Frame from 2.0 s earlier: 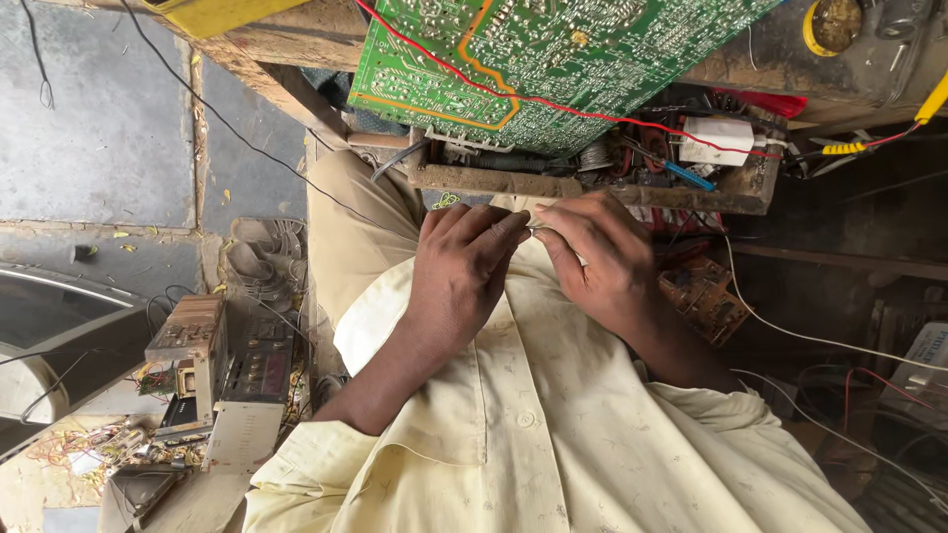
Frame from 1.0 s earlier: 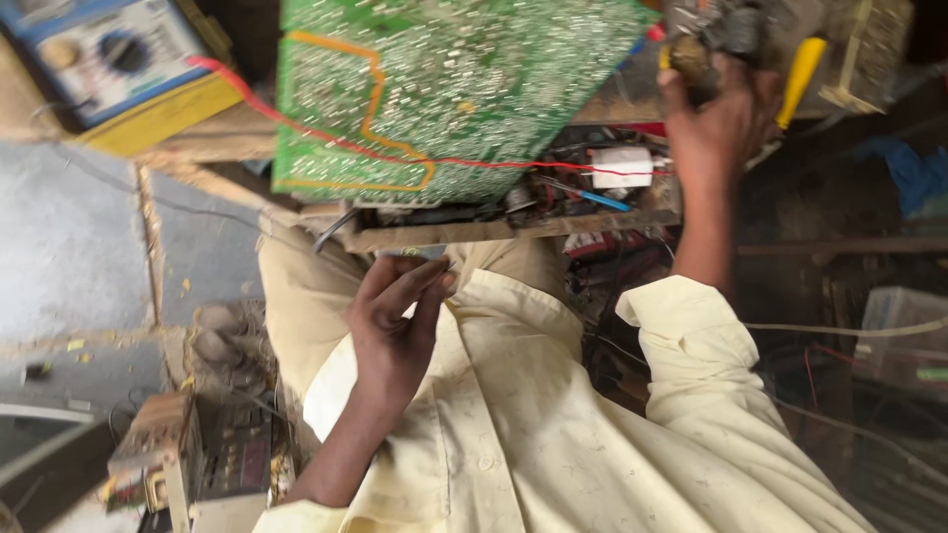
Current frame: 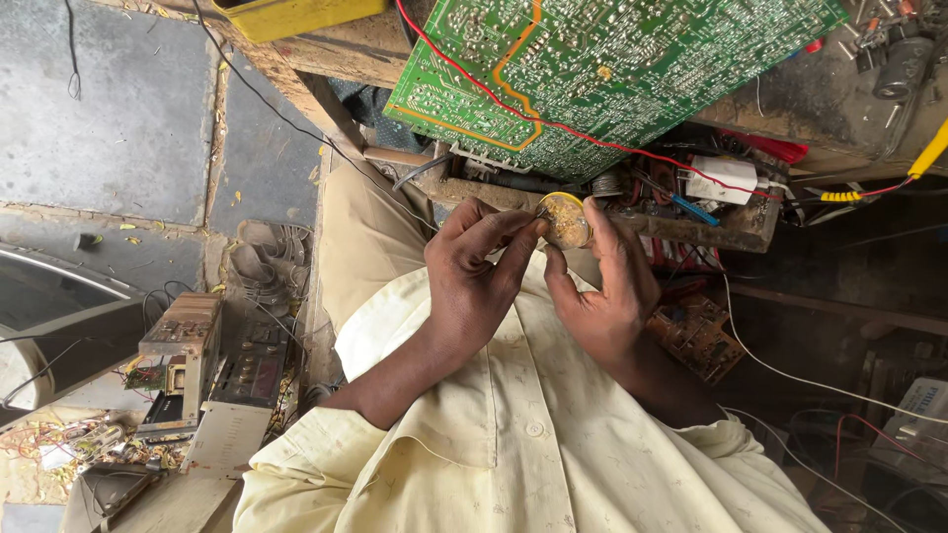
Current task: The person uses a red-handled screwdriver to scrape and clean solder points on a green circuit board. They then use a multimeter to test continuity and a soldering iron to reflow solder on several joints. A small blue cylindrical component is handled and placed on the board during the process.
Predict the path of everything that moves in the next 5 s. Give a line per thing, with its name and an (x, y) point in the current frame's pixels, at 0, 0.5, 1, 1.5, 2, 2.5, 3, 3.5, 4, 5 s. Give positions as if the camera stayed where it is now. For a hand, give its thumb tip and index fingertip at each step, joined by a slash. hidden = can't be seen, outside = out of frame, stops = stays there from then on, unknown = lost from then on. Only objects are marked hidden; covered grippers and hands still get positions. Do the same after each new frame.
small round yellow flux tin: (563, 221) (554, 222) (810, 113) (826, 82) stops
yellow-handled soldering iron: (933, 145) (933, 145) (933, 145) outside outside (823, 245) (820, 250) (820, 248) (819, 248) (725, 273)
thin black multimeter lead wire: (289, 121) (311, 118) (322, 118) (305, 122) (323, 122) (339, 117) (342, 119) (337, 122) (335, 124) (304, 128)
left hand: (536, 230)/(531, 215) (526, 229)/(523, 212) (488, 236)/(484, 223) (438, 243)/(434, 232) (451, 241)/(448, 229) (477, 241)/(472, 227) (481, 240)/(478, 227) (479, 241)/(475, 228) (477, 242)/(473, 229) (589, 216)/(586, 208)
right hand: (554, 245)/(594, 199) (550, 249)/(581, 204) (773, 130)/(841, 111) (922, 144)/(947, 138) outside (844, 286)/(854, 274) (838, 291)/(852, 278) (841, 286)/(852, 274) (840, 287)/(852, 275) (766, 299)/(761, 281)

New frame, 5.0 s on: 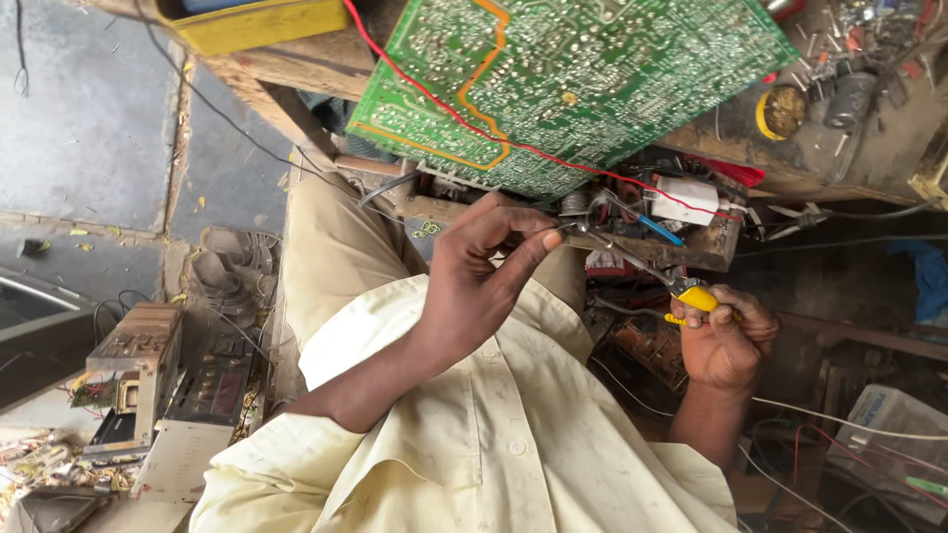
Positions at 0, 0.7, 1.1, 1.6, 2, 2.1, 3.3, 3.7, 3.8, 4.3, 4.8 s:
yellow-handled soldering iron: (687, 293) (676, 286) (671, 285) (664, 281) (661, 277) (661, 277) hidden hidden hidden (825, 212) (738, 232)
thin black multimeter lead wire: (259, 145) (265, 149) (268, 148) (264, 151) (264, 147) (264, 147) (193, 67) (205, 98) (220, 119) (201, 107) (208, 79)
left hand: (554, 239)/(551, 231) (543, 236)/(542, 232) (544, 239)/(540, 234) (546, 240)/(544, 225) (541, 232)/(538, 215) (542, 232)/(537, 215) (372, 95)/(362, 70) (482, 306)/(509, 298) (494, 358)/(529, 350) (507, 379)/(534, 357) outside
right hand: (726, 319)/(721, 301) (714, 311)/(710, 293) (711, 309)/(705, 292) (702, 302)/(694, 288) (697, 298)/(693, 279) (698, 298)/(693, 278) unknown

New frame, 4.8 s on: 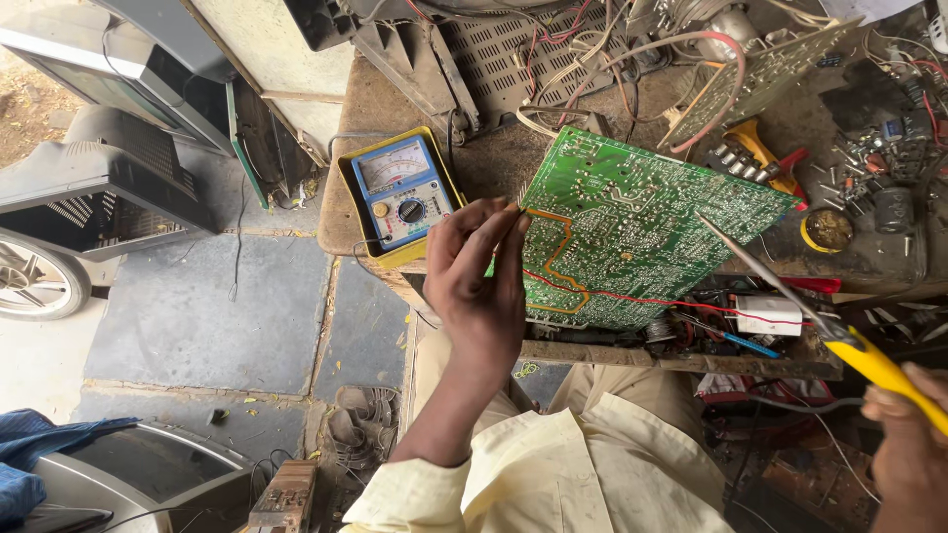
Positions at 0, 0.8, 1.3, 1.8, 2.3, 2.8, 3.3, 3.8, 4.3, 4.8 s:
yellow-handled soldering iron: (847, 345) (691, 297) (670, 294) (667, 296) (660, 300) (651, 298) (649, 298) (651, 298) (650, 297) (728, 318)
left hand: (522, 225)/(510, 208) (545, 197)/(537, 185) (544, 196)/(534, 185) stops
right hand: (892, 385)/(899, 378) (720, 333)/(747, 324) (701, 327)/(722, 320) (698, 331)/(709, 327) (694, 337)/(688, 335) (682, 337)/(672, 335) (679, 335)/(671, 334) (680, 335)/(674, 334) (682, 332)/(679, 334) (751, 358)/(770, 356)

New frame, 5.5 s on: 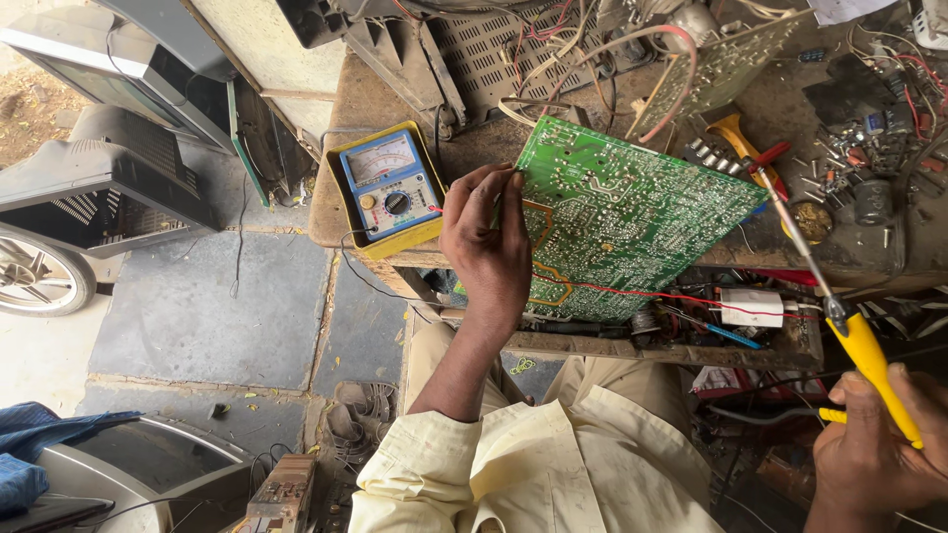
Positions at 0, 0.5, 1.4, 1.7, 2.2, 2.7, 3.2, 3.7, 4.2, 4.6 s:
yellow-handled soldering iron: (846, 326) (769, 317) (651, 286) (646, 287) (638, 289) (638, 286) (636, 281) (629, 284) stops
left hand: (517, 180)/(511, 174) (522, 182)/(514, 171) (534, 180)/(525, 169) stops
right hand: (865, 389)/(884, 380) (792, 370)/(819, 356) (682, 322)/(685, 323) (681, 322)/(678, 322) (659, 334)/(663, 318) (656, 329)/(661, 314) (652, 321)/(655, 309) (643, 322)/(645, 311) (637, 330)/(638, 317) (645, 326)/(647, 317)

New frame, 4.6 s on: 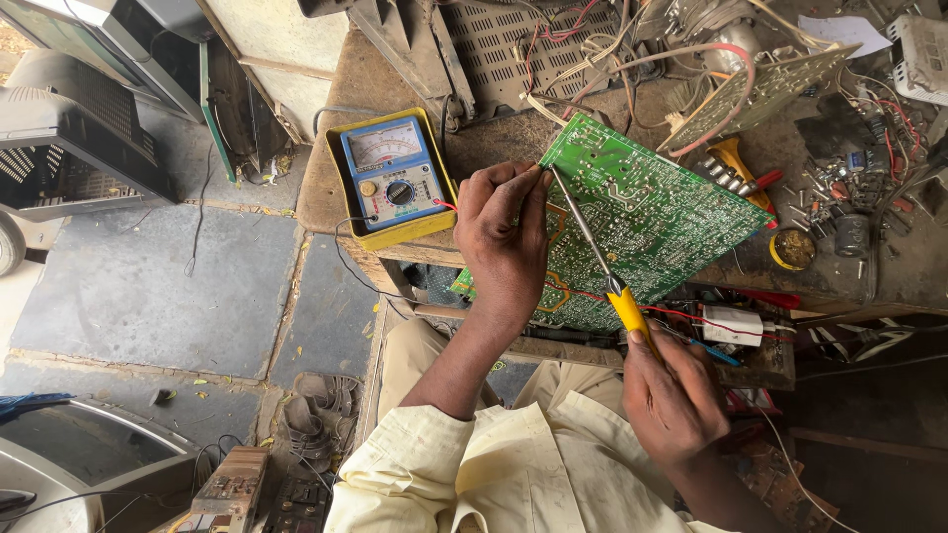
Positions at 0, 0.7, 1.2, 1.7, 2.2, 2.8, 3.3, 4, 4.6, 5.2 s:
yellow-handled soldering iron: (622, 299) (673, 320) (794, 353) outside outside outside outside (844, 342) (776, 303) (763, 280)
small blue cylindrical solder spool: hidden hidden hidden (760, 240) (760, 240) hidden hidden (473, 374) (487, 258) (526, 216)
left hand: (547, 180)/(536, 173) (545, 178)/(537, 170) (541, 179)/(535, 171) (544, 267)/(522, 238) (678, 369)/(706, 335) (764, 262)/(758, 242) (800, 341)/(800, 331) (501, 360)/(503, 360) (522, 249)/(501, 213) (557, 221)/(537, 167)
right hand: (634, 339)/(639, 330) (682, 358)/(695, 356) (789, 404)/(812, 399) outside outside outside outside (895, 391)/(881, 382) (812, 339)/(821, 327) (790, 315)/(802, 305)

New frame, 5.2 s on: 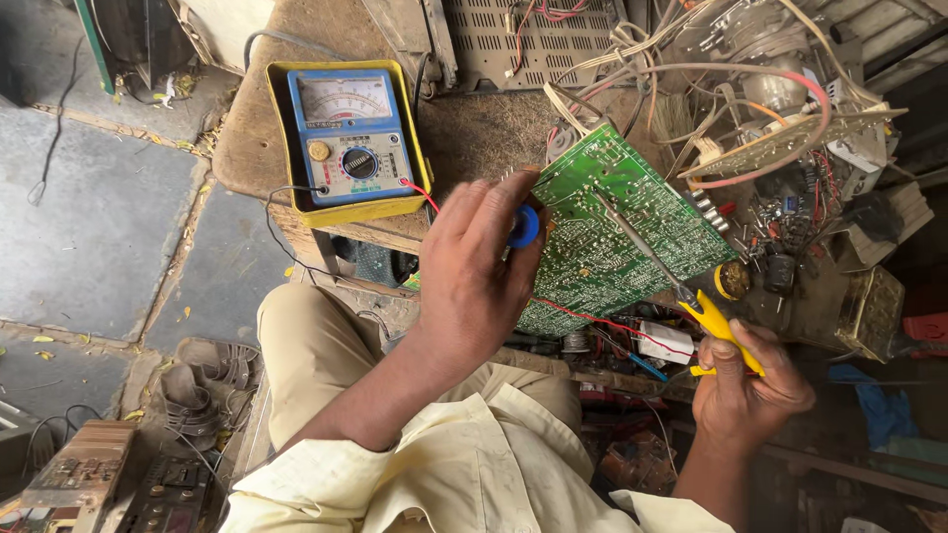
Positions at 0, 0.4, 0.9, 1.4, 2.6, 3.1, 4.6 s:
yellow-handled soldering iron: (699, 306) (698, 308) (698, 307) (712, 291) (735, 275) (735, 276) (717, 293)
small blue cylindrical solder spool: (521, 227) (533, 219) (536, 219) (541, 216) (547, 212) stops
left hand: (538, 230)/(531, 168) (550, 219)/(544, 166) (549, 228)/(547, 170) (551, 224)/(550, 165) (555, 221)/(561, 153) (558, 219)/(566, 148) (562, 218)/(562, 155)
right hand: (717, 342)/(730, 335) (716, 342)/(729, 334) (714, 341)/(728, 333) (729, 318)/(742, 313) (766, 299)/(780, 292) (765, 300)/(779, 294) (738, 320)/(752, 310)

